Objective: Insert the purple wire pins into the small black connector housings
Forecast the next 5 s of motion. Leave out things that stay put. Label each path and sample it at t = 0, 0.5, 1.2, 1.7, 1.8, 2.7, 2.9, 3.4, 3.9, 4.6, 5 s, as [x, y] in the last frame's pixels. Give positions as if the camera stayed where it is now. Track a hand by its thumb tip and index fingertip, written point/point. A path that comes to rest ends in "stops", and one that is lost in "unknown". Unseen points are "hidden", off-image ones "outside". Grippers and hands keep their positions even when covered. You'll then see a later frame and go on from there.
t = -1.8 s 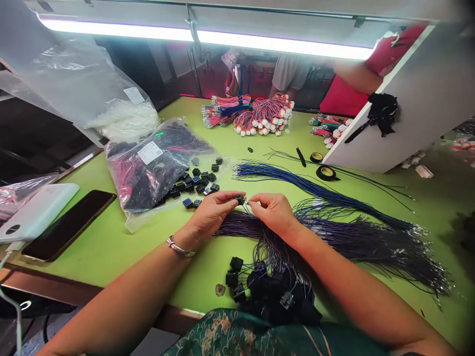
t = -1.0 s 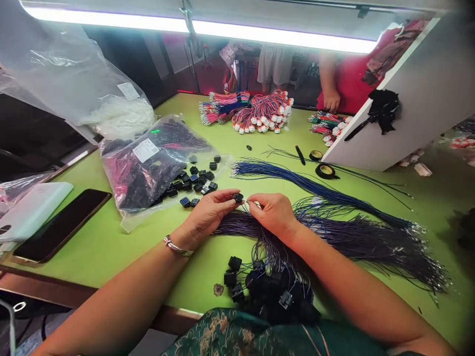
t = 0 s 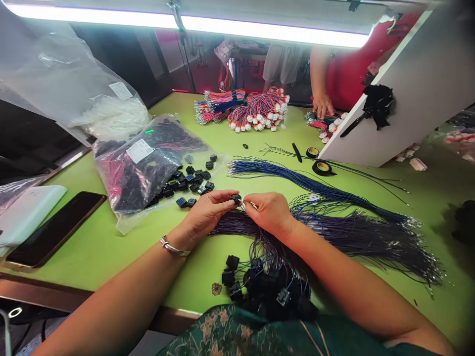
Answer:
blue wire with metal pins: hidden hidden hidden hidden hidden [237, 173] [240, 170] [247, 200] [247, 201] stops
right hand: [248, 202]/[248, 209] [247, 205]/[248, 210] [247, 202]/[245, 204] [249, 202]/[246, 203] [249, 202]/[246, 204] [238, 177]/[239, 179] [241, 173]/[241, 176] [250, 199]/[250, 201] [251, 201]/[250, 205] stops

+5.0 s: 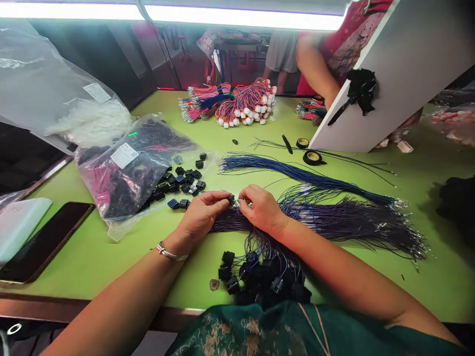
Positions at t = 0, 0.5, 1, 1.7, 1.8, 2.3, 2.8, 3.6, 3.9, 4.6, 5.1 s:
small black connector housing: [231, 200] [230, 199] [234, 200] [234, 200] [233, 198] [233, 199] [231, 198] [234, 201] [234, 201] [299, 301] hidden
left hand: [231, 201]/[230, 194] [230, 202]/[229, 193] [234, 203]/[233, 195] [234, 202]/[232, 194] [234, 201]/[232, 194] [234, 202]/[232, 196] [231, 201]/[230, 193] [232, 200]/[230, 195] [233, 200]/[231, 194] [278, 300]/[300, 305] [202, 201]/[210, 197]
right hand: [242, 200]/[241, 203] [241, 198]/[241, 201] [241, 200]/[240, 203] [240, 198]/[238, 201] [240, 199]/[238, 201] [241, 199]/[238, 202] [241, 199]/[239, 200] [241, 201]/[240, 204] [240, 200]/[239, 203] [249, 205]/[253, 209] [247, 204]/[252, 209]

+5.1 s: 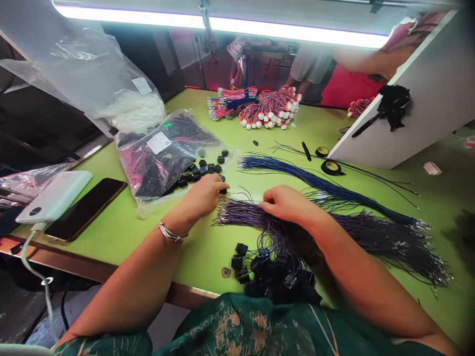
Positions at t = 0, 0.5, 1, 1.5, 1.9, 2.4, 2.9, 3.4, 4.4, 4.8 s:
small black connector housing: [223, 190] [215, 172] [236, 198] [236, 186] [239, 188] [240, 188] [240, 191] [244, 190] stops
purple wire with metal pins: [260, 203] [261, 200] [264, 192] [244, 192] [250, 195] stops
left hand: [222, 193]/[229, 191] [221, 172]/[217, 166] [240, 200]/[239, 197] [235, 182]/[237, 179] [237, 185]/[240, 181] [239, 185]/[239, 184] [241, 185]/[240, 186] [244, 191]/[243, 182] [244, 188]/[246, 188] [246, 193]/[247, 185]
right hand: [264, 201]/[269, 207] [266, 199]/[267, 205] [265, 193]/[266, 200] [247, 194]/[242, 197] [256, 182]/[255, 179] [265, 181]/[259, 178] [259, 186]/[258, 192] [257, 191]/[254, 197] [255, 195]/[254, 201] [254, 195]/[255, 203]

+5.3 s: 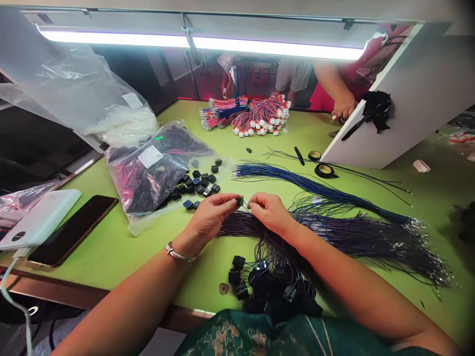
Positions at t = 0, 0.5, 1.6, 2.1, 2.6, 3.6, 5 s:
blue wire with metal pins: hidden hidden hidden hidden hidden [239, 177] [253, 204]
left hand: [238, 202]/[237, 195] [238, 202]/[240, 196] [244, 205]/[243, 198] [245, 208]/[245, 201] [244, 205]/[242, 198] stops
right hand: [252, 206]/[251, 211] [250, 204]/[251, 211] [251, 207]/[251, 210] [251, 209]/[251, 211] [252, 207]/[251, 210] [242, 181]/[240, 183] [257, 205]/[256, 207]

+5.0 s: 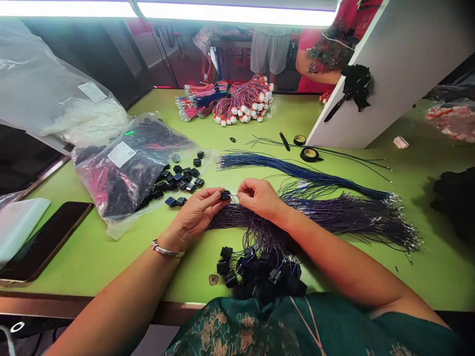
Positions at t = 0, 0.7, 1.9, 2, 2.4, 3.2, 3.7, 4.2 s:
small black connector housing: [226, 196] [225, 197] [228, 201] [228, 200] [228, 199] [230, 202] [233, 204] hidden
purple wire with metal pins: [235, 204] [234, 205] [235, 208] [235, 207] [235, 206] [236, 209] [246, 207] hidden
blue wire with metal pins: [236, 195] [235, 196] [235, 202] [236, 202] [234, 200] [236, 201] [246, 203] hidden
left hand: [222, 193]/[223, 190] [222, 194]/[225, 192] [227, 196]/[227, 197] [227, 196]/[227, 197] [227, 197]/[227, 196] [230, 198]/[228, 197] [236, 207]/[235, 201] [247, 250]/[259, 241]
right hand: [241, 195]/[240, 198] [239, 197]/[240, 200] [240, 203]/[240, 206] [240, 203]/[240, 206] [237, 202]/[237, 205] [239, 201]/[238, 204] [246, 187]/[246, 195] [247, 203]/[249, 206]

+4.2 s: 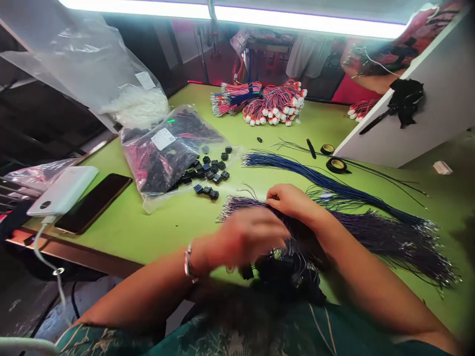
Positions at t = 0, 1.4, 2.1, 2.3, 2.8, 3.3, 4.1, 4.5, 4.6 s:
small black connector housing: hidden [244, 187] [246, 191] [246, 190] [247, 192] [247, 194] stops
left hand: [273, 244]/[285, 238] [241, 185]/[246, 180] [248, 187]/[246, 187] [248, 187]/[246, 187] [246, 189]/[250, 188] [249, 189]/[245, 192] [254, 191]/[248, 196] stops
right hand: [268, 201]/[269, 205] [262, 189]/[259, 193] [263, 192]/[261, 197] [262, 193]/[260, 197] [260, 194]/[257, 198] [261, 194]/[261, 201] stops

